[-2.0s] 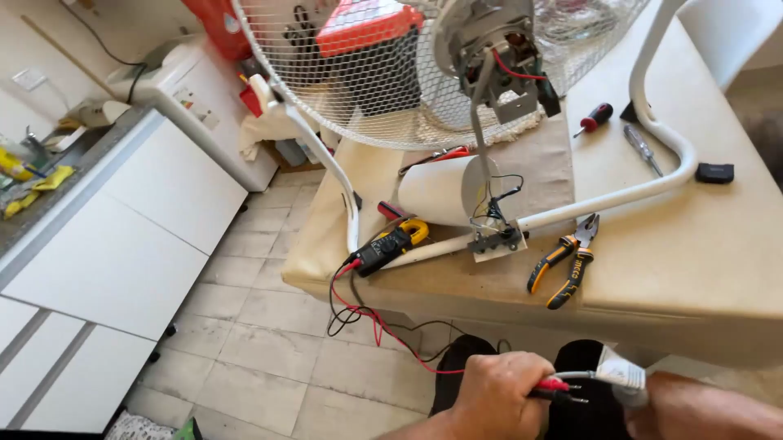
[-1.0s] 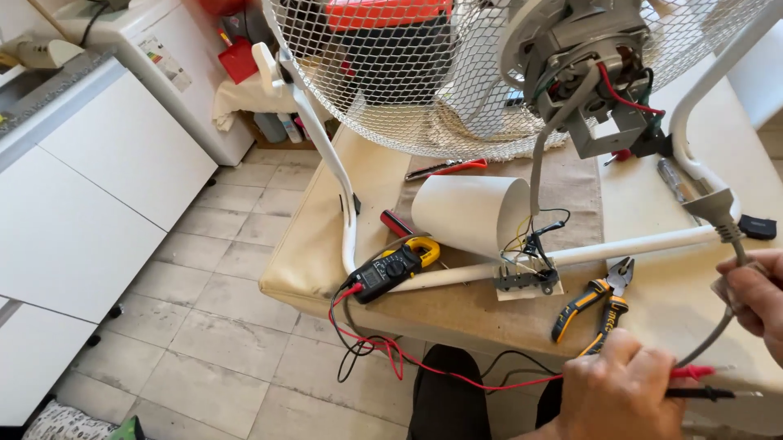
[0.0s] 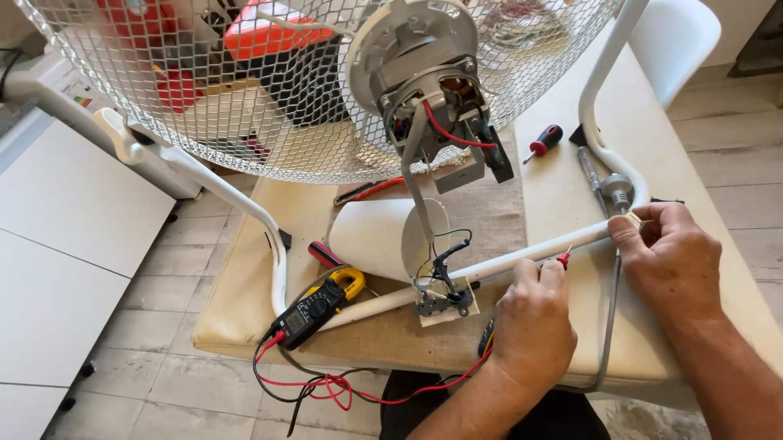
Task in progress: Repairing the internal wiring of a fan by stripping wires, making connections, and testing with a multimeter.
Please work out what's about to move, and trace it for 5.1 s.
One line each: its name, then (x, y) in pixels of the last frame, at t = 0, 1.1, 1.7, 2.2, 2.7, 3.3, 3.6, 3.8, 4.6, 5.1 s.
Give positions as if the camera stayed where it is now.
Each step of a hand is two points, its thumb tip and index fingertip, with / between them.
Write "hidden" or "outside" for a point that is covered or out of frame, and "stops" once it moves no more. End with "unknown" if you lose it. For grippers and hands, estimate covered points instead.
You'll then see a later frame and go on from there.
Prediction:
red and black multimeter probes: (557, 264) (582, 299) (569, 297) (571, 313) (548, 405) (531, 419) (545, 401) (537, 360) (243, 241) (310, 260)
left hand: (546, 304)/(555, 281) (561, 308)/(558, 283) (543, 318)/(544, 303) (549, 331)/(544, 329) (522, 412)/(520, 429) (511, 430)/(519, 434) (504, 430)/(507, 422) (482, 416)/(473, 397) (233, 261)/(235, 243) (297, 290)/(307, 259)
right hand: (618, 220)/(635, 219) (630, 218)/(644, 220) (640, 213)/(650, 219) (651, 212)/(656, 217) (651, 282)/(631, 262) (592, 389)/(565, 361) (573, 392)/(556, 372) (592, 319)/(576, 319) (548, 315)/(543, 284) (554, 317)/(546, 302)

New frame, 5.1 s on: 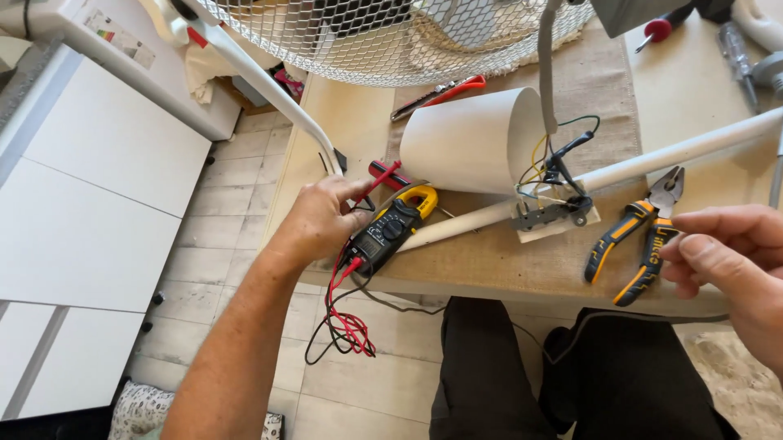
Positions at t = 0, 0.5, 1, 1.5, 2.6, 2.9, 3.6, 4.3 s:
fan speed switch assembly: (554, 216) (554, 216) (554, 216) (554, 216) (570, 222) (565, 226) (551, 226) (551, 228)
piece of black electrical tape: hidden hidden hidden (595, 173) (608, 179) (602, 196) (595, 211) (599, 207)
thin spliced fan wires: hidden hidden hidden (558, 192) (558, 192) (555, 199) (554, 207) (555, 206)
left hand: (365, 216)/(373, 182) (375, 233)/(365, 181) (429, 211)/(387, 172) (557, 228)/(515, 216) (573, 238)/(547, 207) (567, 241)/(540, 204) (567, 239)/(549, 201) (563, 240)/(545, 200)
right hand: (694, 240)/(680, 222) (684, 239)/(669, 223) (615, 208)/(616, 183) (616, 186)/(619, 193) (634, 187)/(624, 200) (627, 213)/(620, 219) (586, 224)/(600, 206) (591, 198)/(597, 195)

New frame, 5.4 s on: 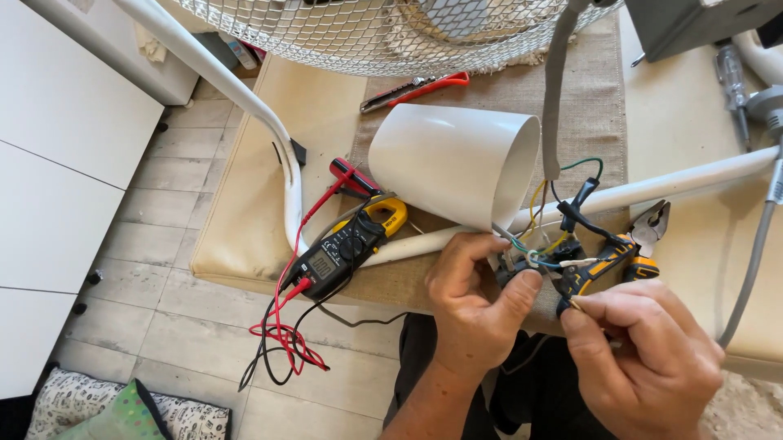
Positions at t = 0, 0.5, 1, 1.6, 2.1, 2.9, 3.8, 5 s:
fan speed switch assembly: (538, 259) (575, 242) stops
piece of black electrical tape: (566, 306) (568, 303) (571, 307) (578, 302) (578, 306) (580, 317) stops
thin spliced fan wires: (541, 264) (540, 263) (551, 266) (555, 272) (554, 276) (558, 281) stops
left hand: (535, 271)/(510, 249) (535, 263)/(500, 251) (555, 292)/(574, 271) (571, 291)/(574, 282) (570, 293)/(576, 286) (568, 305)/(580, 304) (571, 300)/(580, 296) (544, 294)/(570, 284)
right hand: (576, 297)/(584, 306) (575, 297)/(588, 303) (569, 301)/(585, 304) (601, 304)/(600, 292) (578, 300)/(594, 301) (574, 308)/(592, 313) (587, 318)/(593, 316) (589, 317)/(605, 303)

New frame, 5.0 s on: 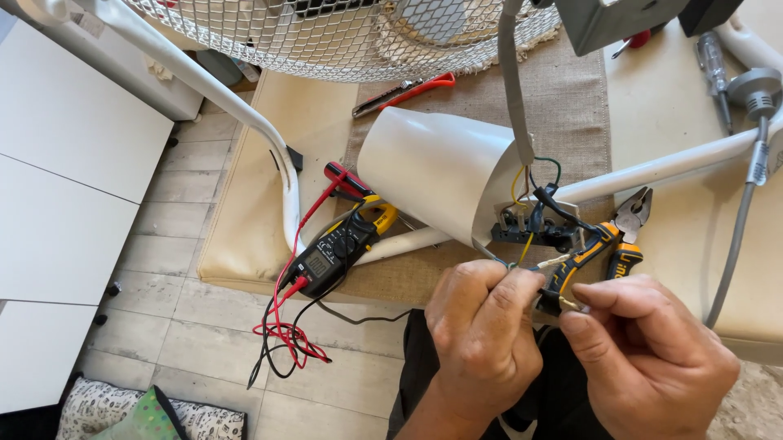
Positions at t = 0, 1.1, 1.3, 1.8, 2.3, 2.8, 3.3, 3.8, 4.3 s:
piece of black electrical tape: (551, 302) (552, 298) (554, 295) (558, 293) (581, 289) (622, 280) (636, 248) (668, 238) (659, 215)
thin spliced fan wires: (531, 268) (537, 266) (541, 266) (540, 270) (540, 272) (557, 276) (540, 272) (538, 266) (534, 253)
left hand: (514, 282)/(540, 272) (527, 284)/(528, 278) (531, 284)/(530, 276) (526, 284)/(528, 282) (530, 284)/(530, 280) (550, 291)/(545, 292) (521, 280)/(524, 274) (518, 270)/(523, 265) (518, 257)/(523, 251)
right hand: (568, 304)/(583, 291) (587, 319)/(585, 268) (561, 317)/(561, 272) (574, 286)/(569, 280) (599, 272)/(598, 274) (653, 265)/(656, 267) (661, 239)/(675, 229) (704, 254)/(656, 212) (622, 255)/(637, 235)

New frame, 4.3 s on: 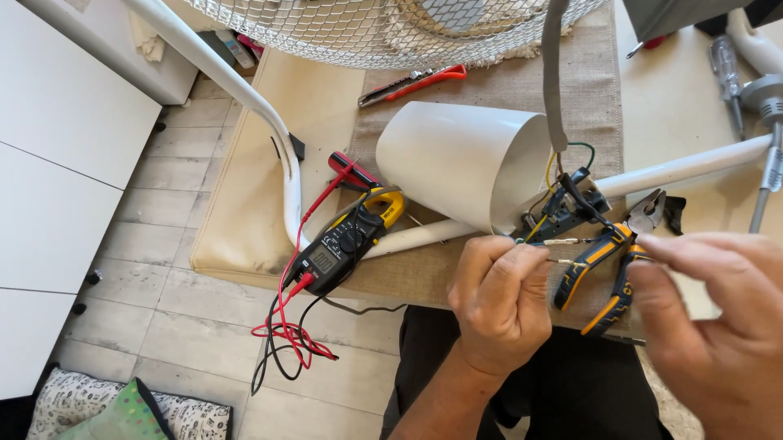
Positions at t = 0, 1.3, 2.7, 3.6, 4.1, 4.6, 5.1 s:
left hand: (537, 255)/(541, 248) (525, 263)/(552, 260) (537, 253)/(546, 253) (536, 253)/(544, 256) (539, 252)/(548, 250) (534, 250)/(521, 255) (536, 250)/(519, 252)
right hand: (637, 256)/(654, 236) (582, 266)/(591, 282) (573, 257)/(581, 258) (582, 271)/(586, 286) (591, 271)/(596, 277) (607, 265)/(612, 258) (603, 269)/(606, 259)

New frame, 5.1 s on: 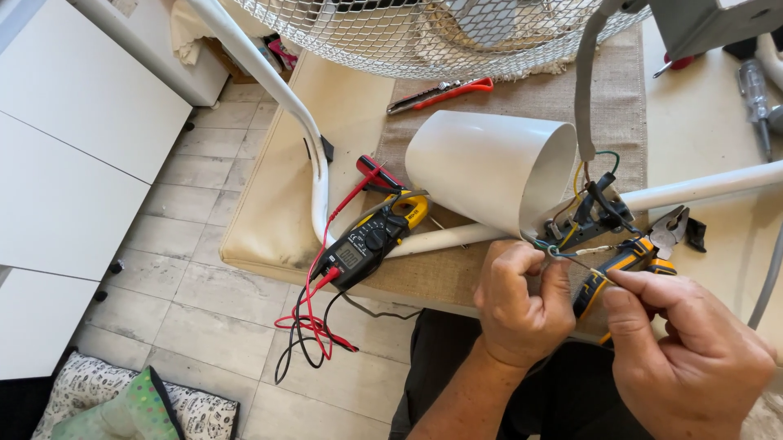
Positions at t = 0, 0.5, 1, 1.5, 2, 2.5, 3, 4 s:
fan speed switch assembly: (589, 216) (589, 216) (589, 216) (589, 216) (589, 216) hidden hidden (564, 224)
thin spliced fan wires: (575, 258) (576, 258) (574, 257) (575, 256) (577, 238) hidden hidden (560, 245)
left hand: (556, 256)/(539, 257) (560, 256)/(540, 257) (560, 255)/(540, 257) (559, 256)/(541, 251) (550, 250)/(552, 225) (542, 261)/(555, 230) (566, 246)/(545, 205) (563, 243)/(555, 241)
right hand: (621, 278)/(624, 269) (618, 277)/(625, 267) (616, 279)/(624, 268) (611, 280)/(618, 271) (668, 250)/(636, 239) (615, 192)/(605, 211) (641, 191)/(612, 203) (588, 201)/(604, 225)

